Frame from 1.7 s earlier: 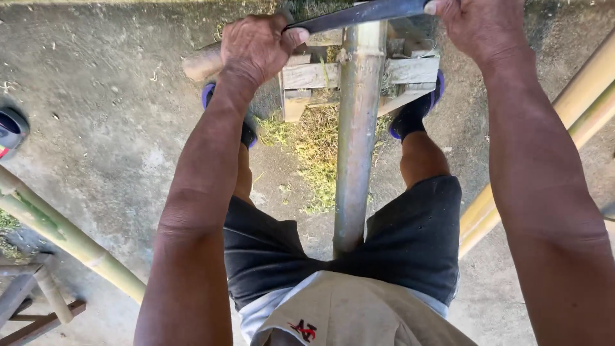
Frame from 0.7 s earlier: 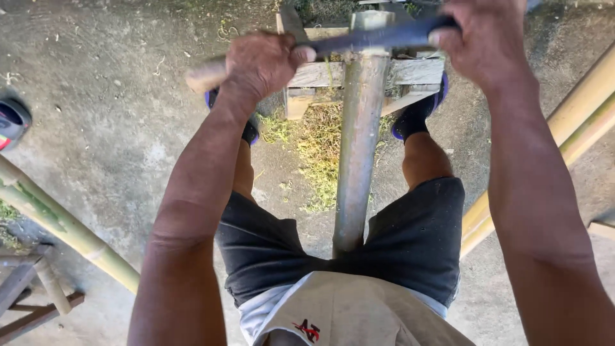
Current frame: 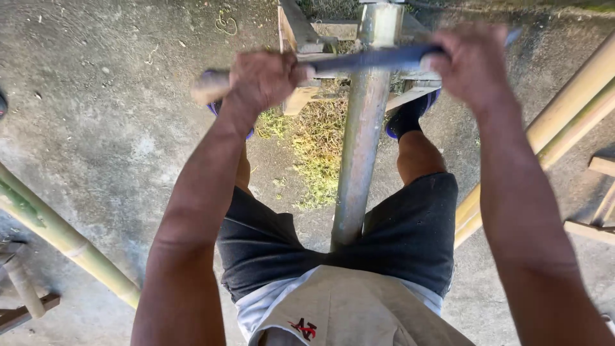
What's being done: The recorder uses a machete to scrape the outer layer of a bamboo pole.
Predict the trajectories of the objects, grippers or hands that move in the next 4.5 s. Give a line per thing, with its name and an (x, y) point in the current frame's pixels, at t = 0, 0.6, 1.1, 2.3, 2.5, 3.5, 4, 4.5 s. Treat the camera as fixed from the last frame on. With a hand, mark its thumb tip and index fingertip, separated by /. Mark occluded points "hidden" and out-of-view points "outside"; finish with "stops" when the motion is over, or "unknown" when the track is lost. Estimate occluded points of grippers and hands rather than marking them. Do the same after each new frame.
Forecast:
machete with wooden handle: (354, 62) (359, 59) (363, 28) (387, 16) (387, 3) outside (372, 16) (373, 30)
left hand: (315, 70)/(287, 75) (274, 70)/(268, 75) (291, 30)/(275, 25) (298, 29)/(290, 19) (301, 32)/(289, 7) (285, 8)/outside (290, 26)/(289, 9) (282, 25)/(276, 25)
right hand: (429, 60)/(429, 45) (434, 55)/(443, 40) (435, 33)/(450, 6) (439, 25)/outside (440, 24)/outside (451, 14)/outside (441, 29)/(466, 3) (443, 33)/(464, 3)

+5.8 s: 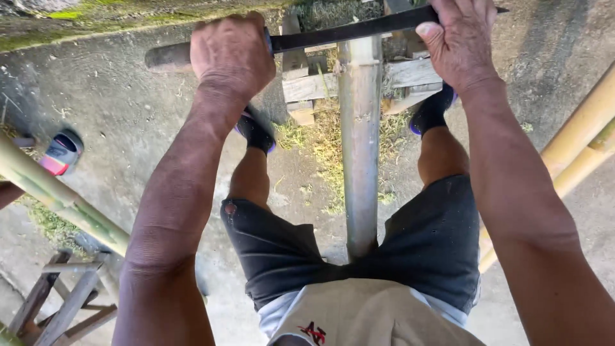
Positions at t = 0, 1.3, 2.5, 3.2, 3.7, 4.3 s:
machete with wooden handle: (332, 36) (341, 22) (300, 239) (316, 214) (337, 155) (328, 101)
gray-green bamboo pole: (360, 139) (360, 139) (360, 139) (370, 144) (357, 168) (357, 168)
left hand: (251, 57)/(251, 55) (267, 69)/(265, 49) (321, 303)/(323, 292) (334, 287)/(324, 277) (278, 187)/(265, 179) (266, 105)/(249, 106)
right hand: (416, 34)/(423, 6) (395, 33)/outside (329, 227)/(334, 189) (358, 223)/(368, 215) (393, 143)/(434, 99) (394, 115)/(412, 72)

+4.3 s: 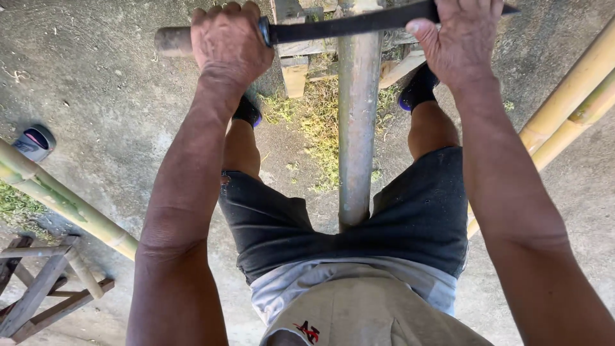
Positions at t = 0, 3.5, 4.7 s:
machete with wooden handle: (336, 27) (346, 2) (330, 14)
left hand: (269, 34)/(249, 34) (317, 15)/(280, 20) (318, 23)/(285, 27)
right hand: (408, 39)/outside outside unknown

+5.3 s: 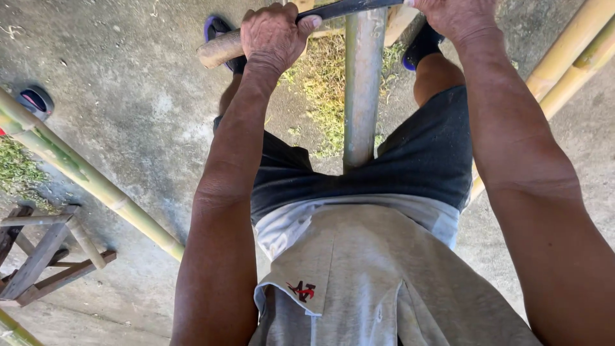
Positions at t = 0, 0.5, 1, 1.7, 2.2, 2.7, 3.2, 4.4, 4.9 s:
machete with wooden handle: (346, 7) (349, 84) (350, 125) (346, 142) (347, 129) (348, 128) (348, 134) (351, 134) (352, 137)
left hand: (321, 21)/(289, 26) (324, 100)/(295, 102) (328, 137)/(302, 136) (328, 157)/(309, 145) (330, 148)/(311, 140) stops

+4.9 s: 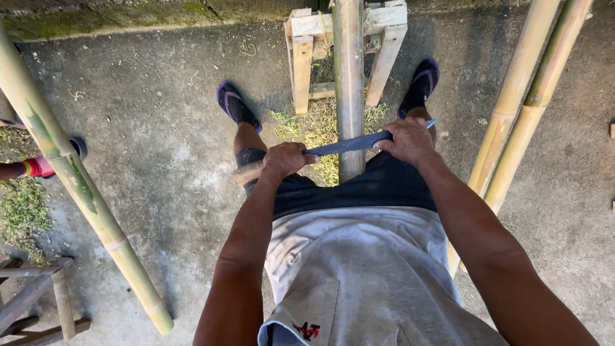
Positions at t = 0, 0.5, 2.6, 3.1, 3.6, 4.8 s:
machete with wooden handle: (336, 148) (336, 145) (318, 9) (322, 32) (329, 68) (332, 165)
left hand: (320, 156)/(304, 153) (320, 156)/(305, 153) (307, 4)/(290, 5) (307, 31)/(287, 37) (311, 75)/(289, 86) (318, 171)/(302, 175)
right hand: (376, 145)/(387, 133) (377, 145)/(387, 136) (369, 14)/(378, 12) (373, 33)/(377, 36) (368, 71)/(383, 58) (373, 167)/(387, 158)

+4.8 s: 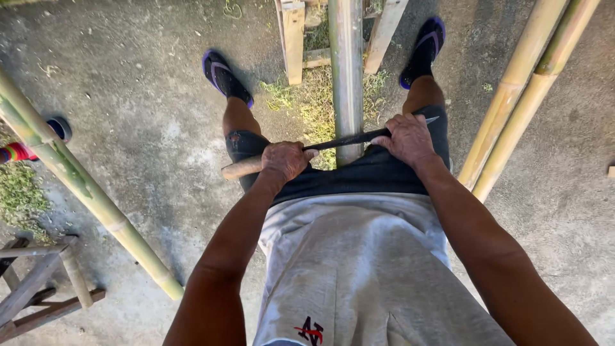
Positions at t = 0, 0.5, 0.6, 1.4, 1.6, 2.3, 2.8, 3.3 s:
machete with wooden handle: (332, 144) (322, 15) outside (325, 17) (327, 64) (330, 134) outside (319, 3)
left hand: (318, 152)/(302, 156) (300, 25)/(275, 42) outside/(274, 3) (304, 30)/(280, 42) (309, 74)/(287, 85) (315, 140)/(300, 143) outside/(272, 17) (297, 13)/(272, 30)
right hand: (376, 145)/(391, 134) (367, 16)/(384, 10) outside (364, 13)/(378, 2) (364, 64)/(387, 56) (373, 133)/(384, 122) outside outside

